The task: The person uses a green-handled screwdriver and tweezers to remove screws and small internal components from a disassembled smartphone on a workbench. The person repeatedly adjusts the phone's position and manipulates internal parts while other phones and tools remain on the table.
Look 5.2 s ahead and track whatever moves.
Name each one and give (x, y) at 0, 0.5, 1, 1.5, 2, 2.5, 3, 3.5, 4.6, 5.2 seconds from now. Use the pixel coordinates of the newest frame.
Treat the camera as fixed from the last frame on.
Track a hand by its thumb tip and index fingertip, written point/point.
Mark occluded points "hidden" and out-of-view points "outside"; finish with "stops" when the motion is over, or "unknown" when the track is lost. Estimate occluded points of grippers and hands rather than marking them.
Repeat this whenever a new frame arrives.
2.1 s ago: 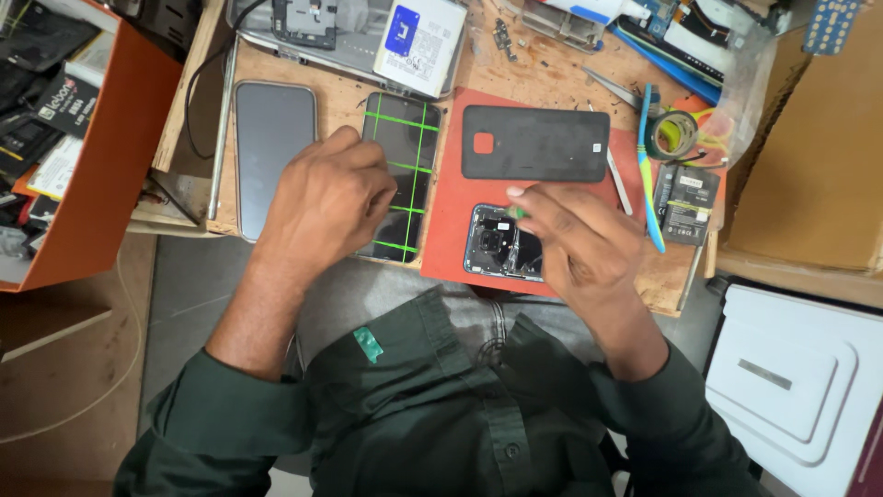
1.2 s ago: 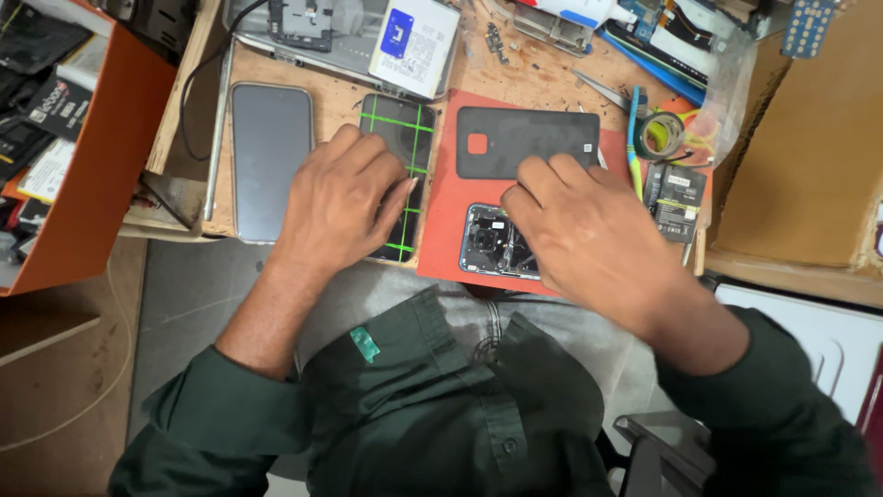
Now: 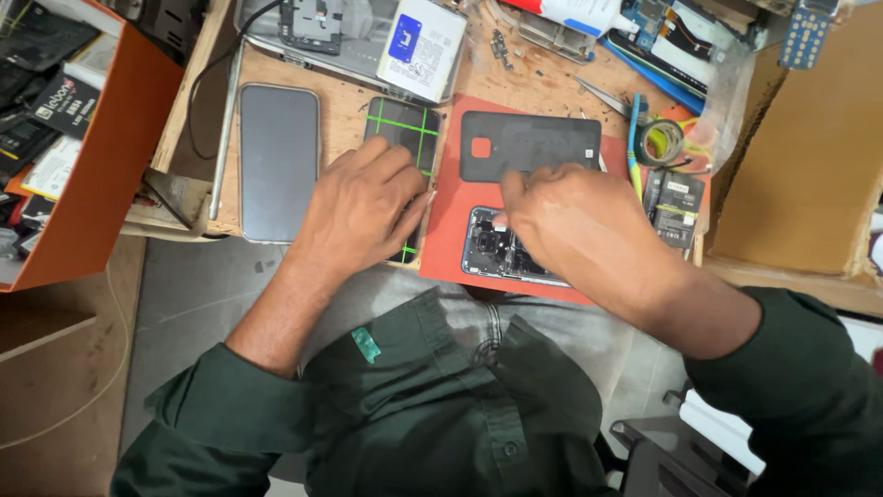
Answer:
green-handled screwdriver: hidden hidden hidden hidden hidden hidden (574, 279) (575, 281) (547, 283) (541, 281)
disassembled smartphone with exposed internals: (513, 248) (513, 248) (513, 248) (513, 248) (513, 248) (513, 248) (539, 247) stops
left hand: (424, 203)/(412, 194) (423, 199)/(411, 190) (426, 200)/(414, 192) (426, 202)/(412, 192) (428, 203)/(414, 193) (436, 208)/(421, 198) (494, 262)/(482, 249) (498, 266)/(494, 254) (485, 267)/(478, 260) (476, 267)/(487, 253)
right hand: (512, 218)/(535, 206) (525, 223)/(532, 218) (532, 224)/(536, 216) (532, 220)/(527, 207) (529, 212)/(520, 196) (529, 234)/(541, 224) (563, 282)/(574, 263) (559, 284)/(569, 266) (535, 288)/(537, 270) (534, 287)/(535, 268)

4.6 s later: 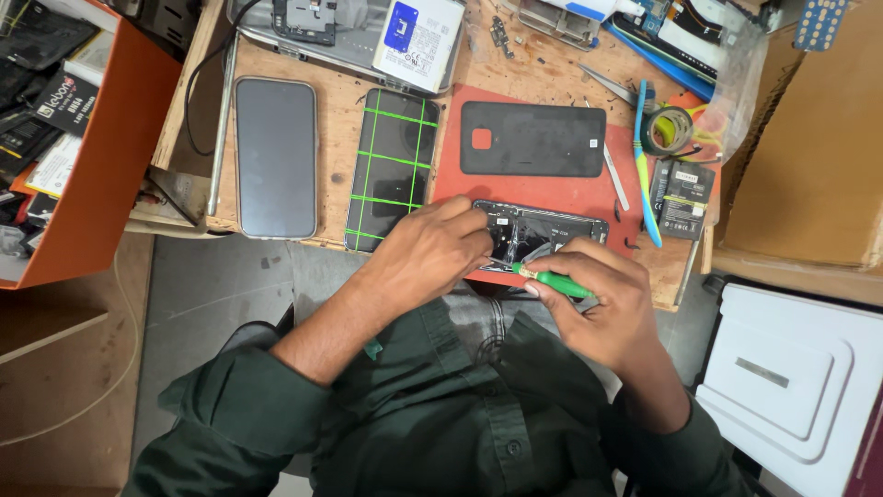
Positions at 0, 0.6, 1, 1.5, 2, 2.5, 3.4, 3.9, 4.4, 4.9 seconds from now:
green-handled screwdriver: (544, 277) (537, 275) (527, 291) (514, 290) (516, 291) (566, 293) (553, 245) (552, 242) (533, 253) (536, 249)
left hand: (481, 262)/(473, 255) (471, 262)/(482, 248) (475, 263)/(482, 249) (475, 265)/(487, 247) (475, 265)/(481, 251) (473, 265)/(478, 255) (488, 249)/(483, 236) (491, 252)/(482, 242) (488, 254)/(487, 242) (481, 256)/(484, 233)
right hand: (532, 283)/(532, 265) (530, 282)/(530, 263) (523, 296)/(524, 278) (515, 303)/(521, 287) (517, 302)/(523, 288) (546, 287)/(563, 273) (546, 250)/(591, 213) (551, 248)/(582, 211) (540, 251)/(555, 232) (542, 252)/(562, 229)

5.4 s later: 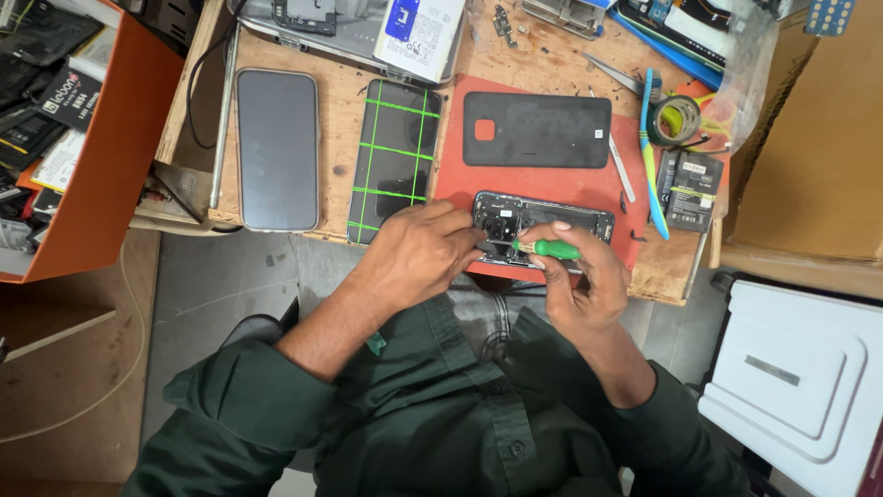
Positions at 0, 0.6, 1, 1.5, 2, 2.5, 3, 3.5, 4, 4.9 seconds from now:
green-handled screwdriver: (535, 247) (528, 250) (519, 254) (503, 237) (506, 248) (514, 251) (504, 239) (503, 246) (491, 243) (527, 242)
left hand: (476, 258)/(478, 238) (476, 257)/(477, 238) (399, 194)/(391, 181) (402, 187)/(396, 181) (434, 218)/(422, 206) (447, 230)/(430, 209) (443, 238)/(431, 223) (447, 241)/(432, 230) (450, 246)/(438, 236) (447, 260)/(447, 251)
right hand: (542, 248)/(561, 223) (528, 248)/(535, 224) (485, 258)/(509, 222) (492, 243)/(506, 202) (513, 253)/(514, 225) (523, 248)/(516, 215) (524, 246)/(512, 193) (533, 251)/(513, 212) (507, 255)/(494, 224) (536, 264)/(477, 252)

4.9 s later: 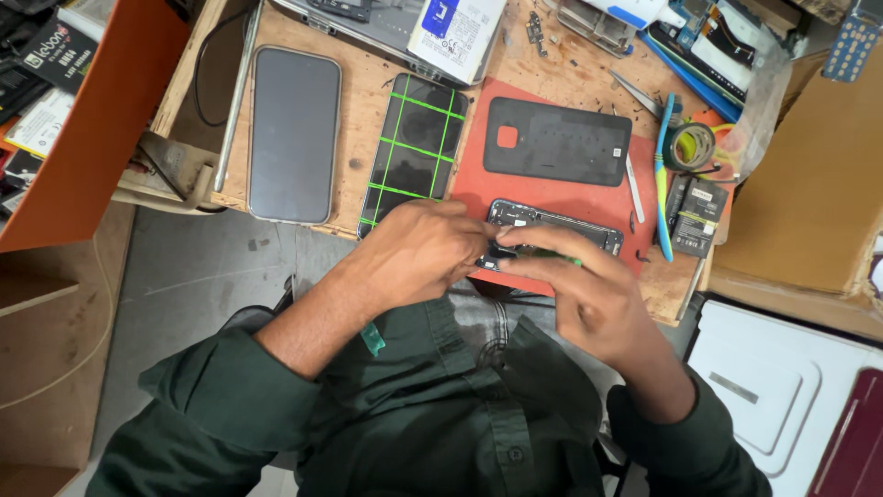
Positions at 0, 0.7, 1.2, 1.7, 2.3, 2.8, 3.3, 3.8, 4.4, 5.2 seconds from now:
green-handled screwdriver: (559, 257) (569, 241) (528, 255) (590, 272) (569, 272) (570, 275) (572, 277) (564, 281) (560, 278) (548, 287)
left hand: (466, 266)/(467, 257) (467, 263)/(469, 255) (473, 262)/(471, 255) (493, 271)/(479, 255) (495, 265)/(487, 256) (496, 265)/(489, 254) (501, 270)/(494, 259) (495, 276)/(485, 263) (491, 289)/(496, 258) (486, 285)/(496, 262)
right hand: (563, 279)/(509, 264) (541, 266)/(510, 246) (512, 253)/(517, 221) (577, 269)/(672, 228) (551, 274)/(598, 239) (562, 273)/(607, 241) (562, 275)/(604, 243) (555, 282)/(586, 250) (555, 277)/(574, 244) (549, 283)/(550, 263)

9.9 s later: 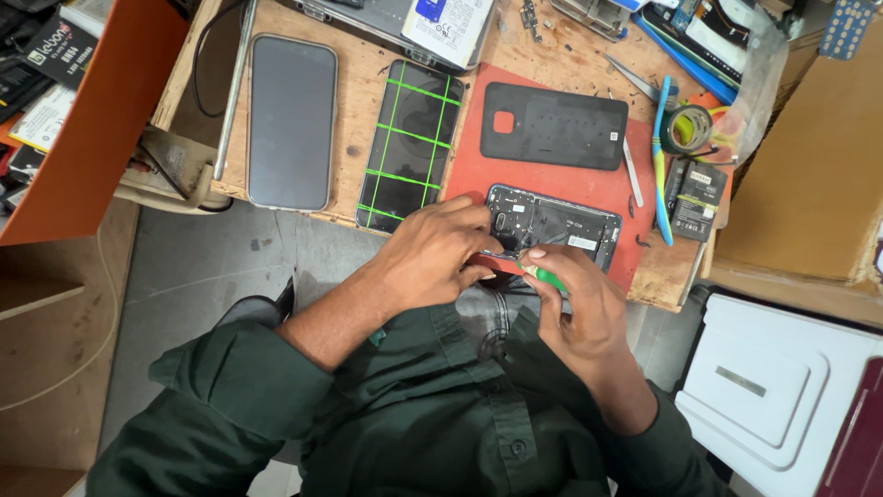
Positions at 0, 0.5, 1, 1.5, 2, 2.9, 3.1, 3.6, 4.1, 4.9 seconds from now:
green-handled screwdriver: (541, 273) (538, 275) (527, 254) (530, 255) (534, 253) (525, 260) (530, 268) (525, 267) (518, 259) (516, 255)
left hand: (487, 281)/(495, 252) (487, 281)/(493, 254) (489, 271)/(503, 242) (490, 270)/(503, 242) (479, 258)/(494, 231) (515, 270)/(516, 249) (519, 264)/(512, 252) (514, 272)/(512, 250) (516, 277)/(516, 249) (481, 263)/(505, 241)
right hand: (539, 268)/(541, 247) (537, 269)/(537, 248) (509, 268)/(517, 216) (524, 271)/(522, 227) (510, 266)/(531, 212) (517, 291)/(524, 249) (548, 267)/(520, 247) (540, 273)/(520, 231) (522, 275)/(523, 255) (509, 272)/(535, 246)

